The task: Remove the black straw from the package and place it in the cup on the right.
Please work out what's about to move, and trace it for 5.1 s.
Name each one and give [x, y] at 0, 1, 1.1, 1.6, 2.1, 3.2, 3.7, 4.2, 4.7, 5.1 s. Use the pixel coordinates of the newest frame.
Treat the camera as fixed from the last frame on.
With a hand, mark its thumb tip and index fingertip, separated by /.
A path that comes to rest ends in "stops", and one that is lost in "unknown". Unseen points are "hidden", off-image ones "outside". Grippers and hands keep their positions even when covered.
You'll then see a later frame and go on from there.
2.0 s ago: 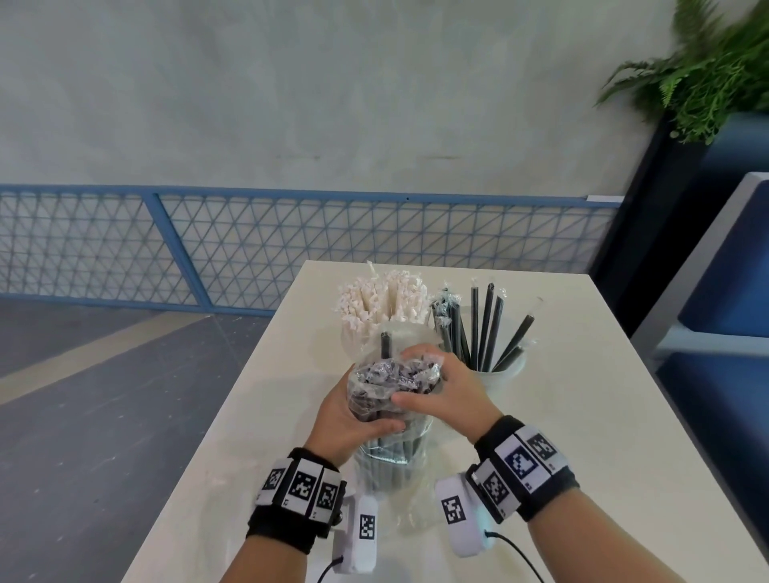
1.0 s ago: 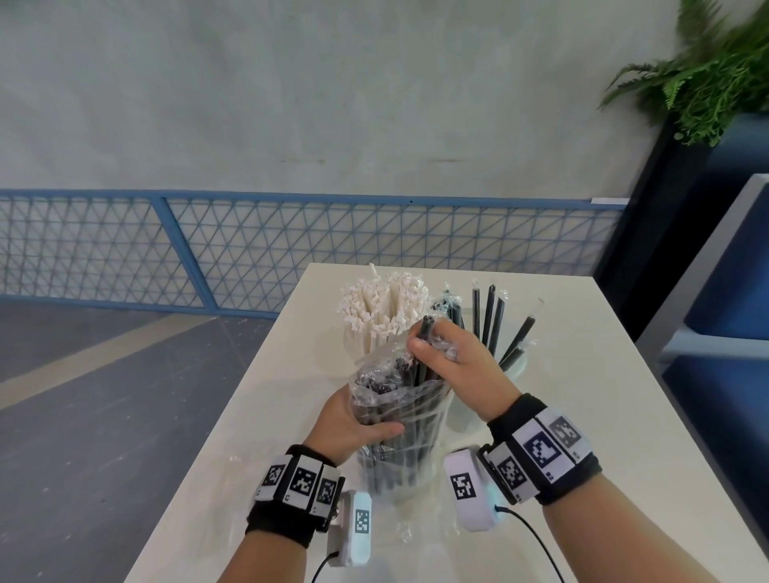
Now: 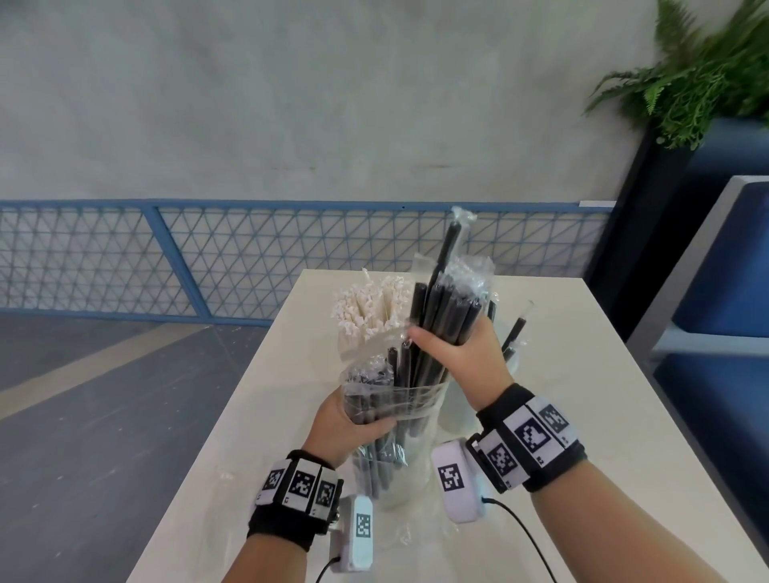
clear plastic bag: [394, 439] [405, 442] [407, 441] [403, 445] [401, 434] [406, 429] [399, 438] [383, 451] [388, 451] [384, 456]
bunch of wrapped black straws: [440, 331] [489, 293] [489, 295] [449, 311] [523, 277] [453, 323] stops
single wrapped black straw: hidden hidden hidden [410, 400] [392, 341] [393, 335] [412, 338] [395, 421] hidden hidden
left hand: [388, 427]/[379, 400] [406, 396]/[385, 358] [409, 399]/[389, 361] [415, 381]/[399, 354] [401, 369]/[385, 356] [402, 367]/[385, 354] [412, 382]/[387, 357] [404, 436]/[379, 377] [404, 436]/[382, 376] [385, 443]/[384, 403]
right hand: [409, 330]/[421, 304] [481, 249]/[487, 249] [463, 259]/[469, 256] [419, 290]/[436, 282] [513, 236]/[521, 232] [441, 304]/[461, 262] [398, 314]/[399, 313] [389, 412]/[393, 378] [370, 415]/[381, 357] [365, 410]/[364, 375]

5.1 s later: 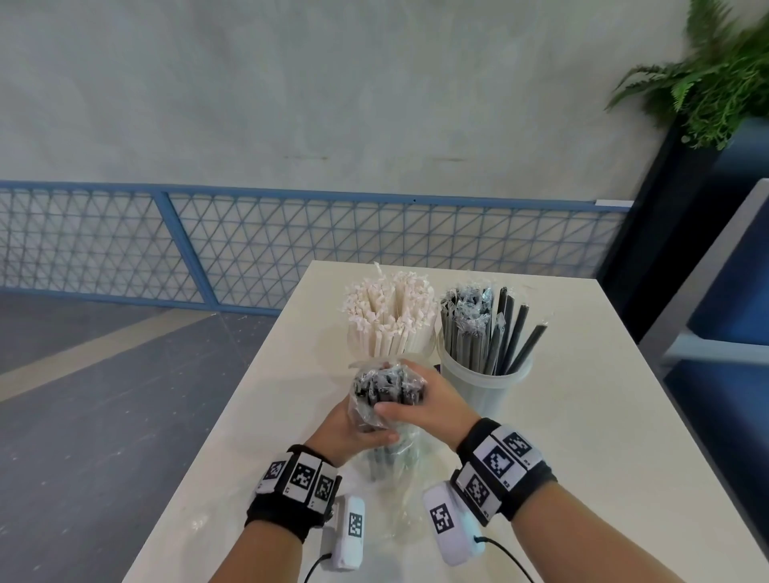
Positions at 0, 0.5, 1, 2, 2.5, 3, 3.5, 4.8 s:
clear plastic bag: [392, 454] [390, 462] [397, 451] [410, 453] [408, 451] [410, 450] [413, 444] [411, 457]
bunch of wrapped black straws: [392, 399] [392, 405] [412, 393] [459, 346] [545, 293] [496, 312] [486, 320] hidden
small bunch of wrapped black straws: hidden hidden [371, 411] [387, 406] [374, 411] [374, 408] [379, 400] [516, 309]
left hand: [393, 441]/[392, 400] [398, 447]/[401, 416] [397, 436]/[398, 422] [408, 427]/[405, 408] [401, 429]/[397, 419] [402, 424]/[400, 411] [407, 420]/[404, 405] [418, 430]/[410, 420]
right hand: [374, 408]/[375, 372] [364, 421]/[375, 388] [391, 385]/[403, 374] [446, 319]/[447, 312] [541, 247]/[542, 249] [472, 298]/[486, 286] [458, 325]/[492, 300] [560, 234]/[539, 251]

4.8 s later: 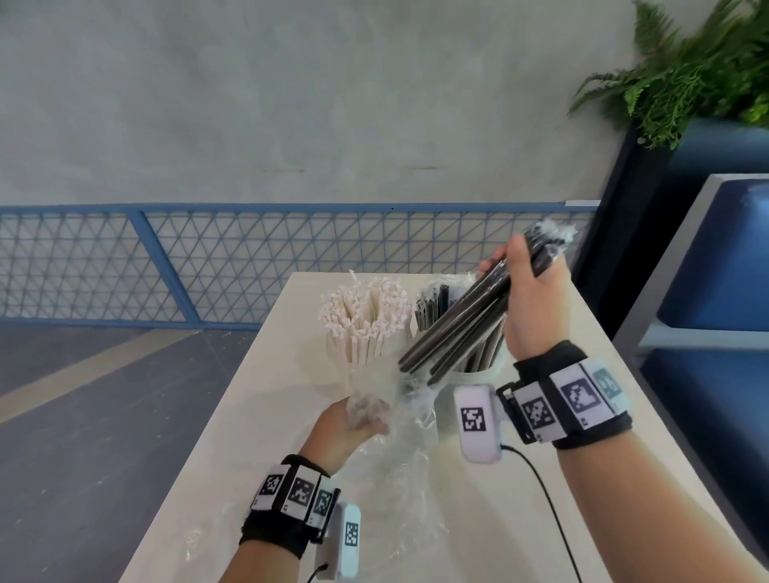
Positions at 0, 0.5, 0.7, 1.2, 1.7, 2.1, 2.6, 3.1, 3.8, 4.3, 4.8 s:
clear plastic bag: [390, 457] [378, 433] [372, 423] [343, 403] [346, 426] [358, 473] [360, 502] [382, 492] [400, 491] [446, 489] [446, 489]
small bunch of wrapped black straws: [481, 307] [474, 312] [459, 323] [459, 332] hidden hidden hidden hidden hidden hidden hidden
left hand: [397, 430]/[389, 421] [370, 400]/[368, 395] [358, 389]/[359, 381] [311, 381]/[320, 379] [323, 414]/[226, 401] [295, 414]/[283, 438] [247, 460]/[249, 476] [392, 477]/[377, 431] [393, 526]/[381, 462] [435, 400]/[411, 347] [469, 363]/[440, 306]
right hand: [514, 234]/[498, 250] [466, 268]/[471, 264] [442, 303]/[457, 289] [459, 374]/[470, 352] [435, 441]/[429, 437] [426, 439]/[423, 456] [401, 461]/[407, 419] [384, 541]/[394, 477] [430, 534]/[435, 475] [460, 426]/[481, 403] [457, 356]/[475, 289]

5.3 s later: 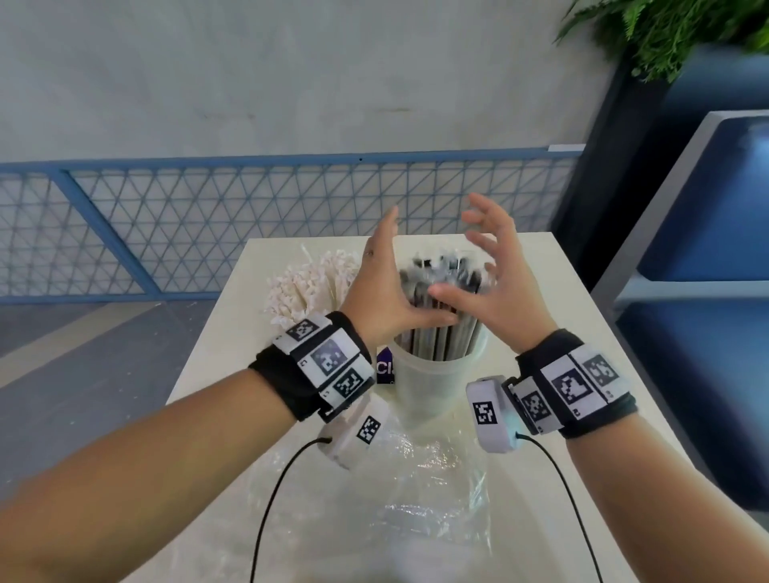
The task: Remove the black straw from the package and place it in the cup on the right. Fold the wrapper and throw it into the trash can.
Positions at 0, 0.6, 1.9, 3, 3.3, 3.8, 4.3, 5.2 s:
clear plastic bag: [427, 487] [427, 487] [427, 487] [299, 432] [299, 433] [328, 450] [325, 453] [458, 477]
left hand: [460, 316]/[398, 209] [456, 337]/[403, 240] [336, 457]/[296, 401] [215, 447]/[166, 448] [219, 444]/[235, 429] [283, 461]/[297, 437] [276, 467]/[276, 450] [427, 483]/[423, 467]
right hand: [432, 283]/[468, 201] [440, 299]/[495, 233] [372, 451]/[366, 404] [357, 459]/[355, 460] [364, 446]/[340, 437] [361, 431]/[379, 375] [381, 462]/[363, 431] [504, 529]/[522, 470]

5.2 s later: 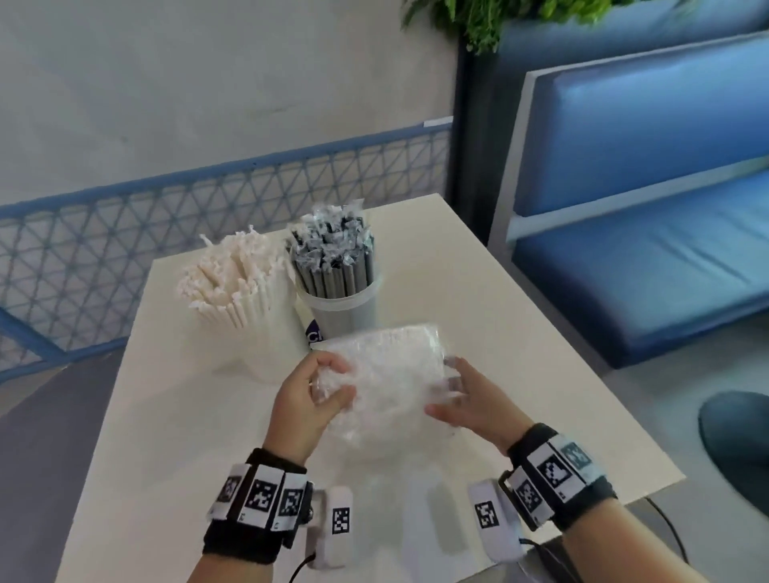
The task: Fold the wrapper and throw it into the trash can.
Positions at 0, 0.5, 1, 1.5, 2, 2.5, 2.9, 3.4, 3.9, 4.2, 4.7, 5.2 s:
clear plastic bag: [384, 385] hidden hidden hidden [605, 541] [605, 541] hidden hidden hidden hidden hidden hidden
plastic cup of black straws: [344, 310] [344, 310] [344, 310] [344, 310] [344, 310] [344, 310] [344, 310] [344, 310] [344, 310] [344, 310] [353, 317] [339, 257]
plastic cup of white straws: [255, 319] [255, 319] [255, 319] [255, 319] [255, 319] [255, 319] [255, 319] [255, 319] [255, 319] [255, 319] [256, 308] [250, 247]

